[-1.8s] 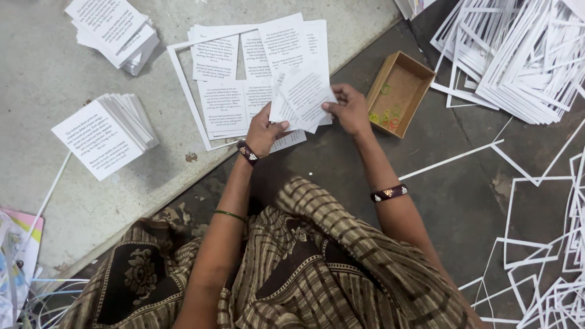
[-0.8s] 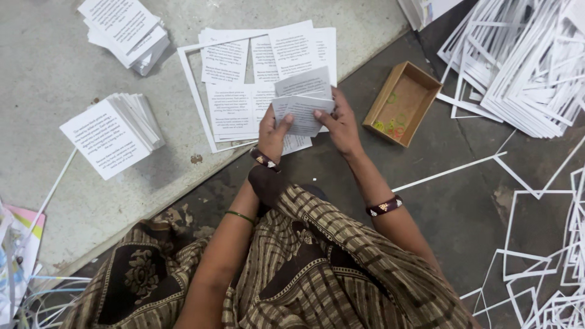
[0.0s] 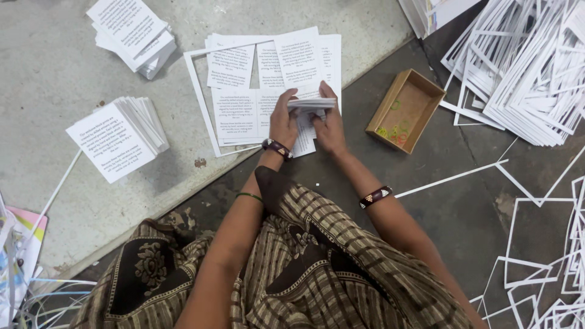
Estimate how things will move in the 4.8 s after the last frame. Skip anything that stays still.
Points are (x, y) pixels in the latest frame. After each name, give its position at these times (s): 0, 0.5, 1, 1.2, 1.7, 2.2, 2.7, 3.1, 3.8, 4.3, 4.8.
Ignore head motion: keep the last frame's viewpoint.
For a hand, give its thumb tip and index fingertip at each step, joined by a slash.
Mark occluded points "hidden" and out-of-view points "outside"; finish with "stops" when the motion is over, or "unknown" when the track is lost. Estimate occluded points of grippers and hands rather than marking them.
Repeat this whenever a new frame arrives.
small bunch of printed cards: (311, 104) (123, 17) (127, 29) stops
white paper border frames: (264, 94) (264, 94) (264, 94) (263, 94) (264, 94) (264, 95) (265, 88) (274, 91) (279, 93) (265, 98) (272, 136)
left hand: (293, 109)/(292, 85) (121, 22)/outside (217, 54)/(196, 32) (299, 108)/(279, 76) (310, 125)/(306, 92) (289, 97)/(275, 79) (296, 89)/(286, 77) (306, 96)/(284, 71) (326, 119)/(322, 90) (324, 122)/(320, 95) (333, 114)/(331, 82)
right hand: (311, 114)/(321, 77) (316, 95)/(346, 71) (324, 88)/(337, 76) (323, 84)/(333, 71) (320, 87)/(329, 74) (326, 80)/(329, 78) (336, 78)/(332, 74) (329, 82)/(337, 80) (334, 72)/(334, 70) (321, 68)/(320, 66) (340, 160)/(335, 160)

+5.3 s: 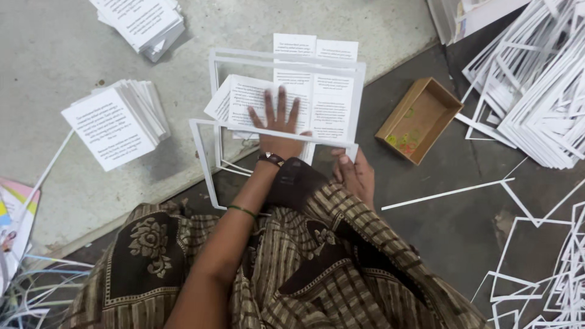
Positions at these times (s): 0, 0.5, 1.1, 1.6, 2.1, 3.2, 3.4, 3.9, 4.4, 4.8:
white paper border frames: (279, 133) (215, 216) (290, 107) outside hidden hidden hidden hidden hidden hidden
bunch of printed cards: (249, 102) (249, 102) (249, 102) (249, 102) (250, 96) (233, 73) (226, 87) (234, 92) (244, 103) (240, 129)
white printed card: (305, 152) (305, 152) (305, 152) (305, 152) (305, 152) (284, 146) (286, 141) (253, 93) (250, 102) hidden
left hand: (311, 132)/(299, 96) (305, 141)/(297, 96) (340, 111)/(338, 75) (327, 141)/(333, 110) (251, 110)/(216, 93) (226, 72)/(218, 62) (218, 85)/(213, 82) (226, 88)/(226, 79) (240, 91)/(245, 86) (230, 118)/(228, 114)
right hand: (343, 159)/(334, 158) (282, 305)/(282, 298) (431, 194)/(413, 183) outside (338, 105)/(360, 85) (287, 145)/(296, 116) (288, 147)/(299, 118) (289, 70)/(286, 58) (285, 82)/(289, 72) (265, 98)/(276, 68)

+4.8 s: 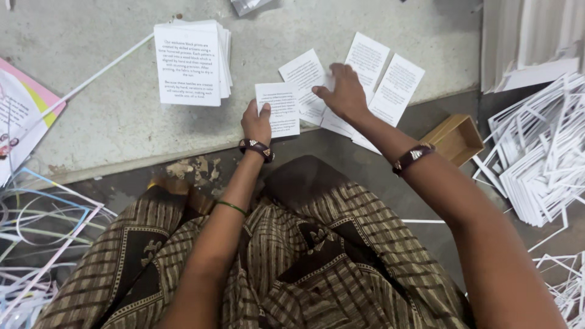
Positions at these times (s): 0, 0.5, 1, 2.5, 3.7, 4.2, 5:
bunch of printed cards: (277, 110) (282, 118) (285, 111) (306, 92) (340, 106) (332, 109) (330, 109)
white printed card: (304, 76) (299, 71) (274, 108) hidden hidden hidden hidden
two-card printed strip: (390, 101) (390, 101) (390, 101) (390, 101) (377, 88) (381, 81) (387, 35)
left hand: (270, 97)/(268, 92) (275, 107)/(273, 102) (273, 95)/(275, 96) (302, 79)/(290, 66) (339, 94)/(330, 90) (337, 88)/(334, 88) (323, 89)/(321, 79)
right hand: (310, 89)/(328, 65) (316, 68)/(332, 59) (303, 108)/(312, 98) (358, 54)/(358, 56) (377, 88)/(385, 77) (385, 87)/(385, 76) (384, 57)/(383, 48)

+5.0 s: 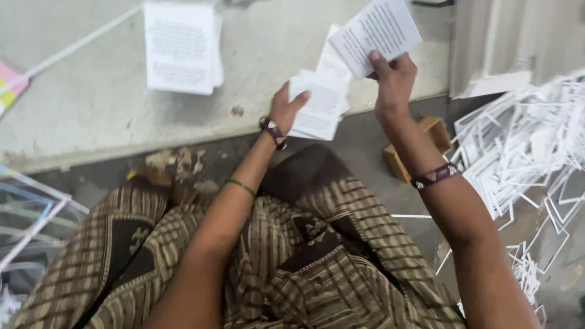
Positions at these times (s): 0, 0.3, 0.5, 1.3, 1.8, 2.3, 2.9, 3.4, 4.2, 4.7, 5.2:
bunch of printed cards: (316, 106) (315, 90) (311, 121) (264, 39) (265, 63) stops
two-card printed strip: (375, 38) (328, 78) (306, 116) hidden hidden hidden hidden hidden hidden hidden hidden
two-card printed strip: (333, 60) (333, 60) (333, 60) (333, 60) (333, 60) (333, 60) (333, 64) (321, 86) (325, 94) (318, 97) (322, 94)
left hand: (309, 86)/(306, 77) (301, 60)/(302, 54) (312, 106)/(305, 89) (273, 42)/(235, 9) outside (324, 78)/(310, 71) (310, 107)/(301, 96) (307, 107)/(298, 104) (298, 76)/(300, 72) (305, 108)/(292, 79) (302, 95)/(285, 67)
right hand: (368, 60)/(367, 51) (330, 84)/(335, 74) (311, 117)/(316, 97) (286, 97)/(319, 61) outside (339, 70)/(344, 59) (320, 75)/(340, 22) (323, 86)/(325, 78) (324, 101)/(322, 67) (304, 107)/(326, 71) (318, 92)/(315, 64)

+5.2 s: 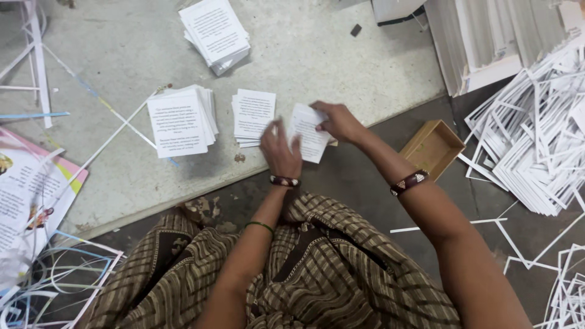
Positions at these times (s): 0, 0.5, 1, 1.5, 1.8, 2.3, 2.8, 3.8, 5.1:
bunch of printed cards: (254, 116) (254, 119) (256, 119) (278, 113) (277, 109) (211, 16) (216, 20) stops
two-card printed strip: (309, 133) (255, 119) hidden hidden hidden hidden hidden hidden hidden
thick stack of printed cards: (181, 122) (181, 122) (181, 122) (181, 122) (181, 122) (181, 122) (183, 118) (213, 109) (321, 102)
left hand: (300, 133)/(278, 113) (259, 123)/(226, 109) (256, 123)/(236, 108) (270, 124)/(249, 91) (267, 124)/(250, 86) (184, 72)/(137, 55) (185, 102)/(195, 107) (211, 96)/(209, 81) (305, 102)/(293, 84)
right hand: (313, 128)/(304, 104) (264, 106)/(281, 80) (257, 112)/(258, 99) (282, 119)/(291, 78) (284, 115)/(282, 81) (228, 20)/(235, 4) (212, 106)/(228, 100) (228, 105)/(238, 81) (319, 126)/(331, 71)

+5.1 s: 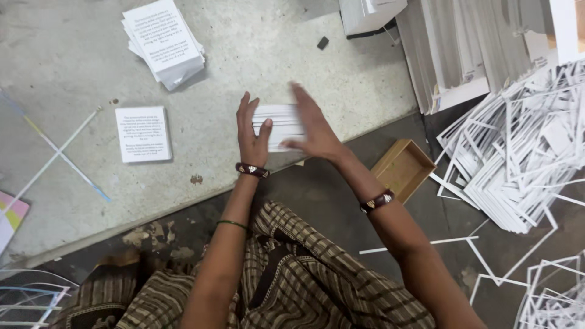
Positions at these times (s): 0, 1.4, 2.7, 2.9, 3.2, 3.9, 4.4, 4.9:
thick stack of printed cards: (277, 127) (276, 125) (266, 126) (266, 125) (267, 126) (267, 127) (267, 114) (266, 107)
thin bunch of printed cards: (144, 134) (144, 134) (145, 121) (145, 120) (145, 119) (135, 124) (247, 147) (258, 134)
left hand: (270, 118)/(257, 98) (263, 109)/(258, 89) (175, 124)/(120, 118) (180, 130)/(117, 120) (173, 132)/(112, 116) (165, 136)/(114, 124) (266, 149)/(222, 134) (280, 129)/(242, 124)
right hand: (283, 145)/(295, 87) (281, 151)/(273, 96) (277, 143)/(274, 96) (278, 143)/(273, 96) (275, 146)/(273, 95) (277, 149)/(274, 94) (268, 140)/(274, 81) (261, 129)/(276, 69)

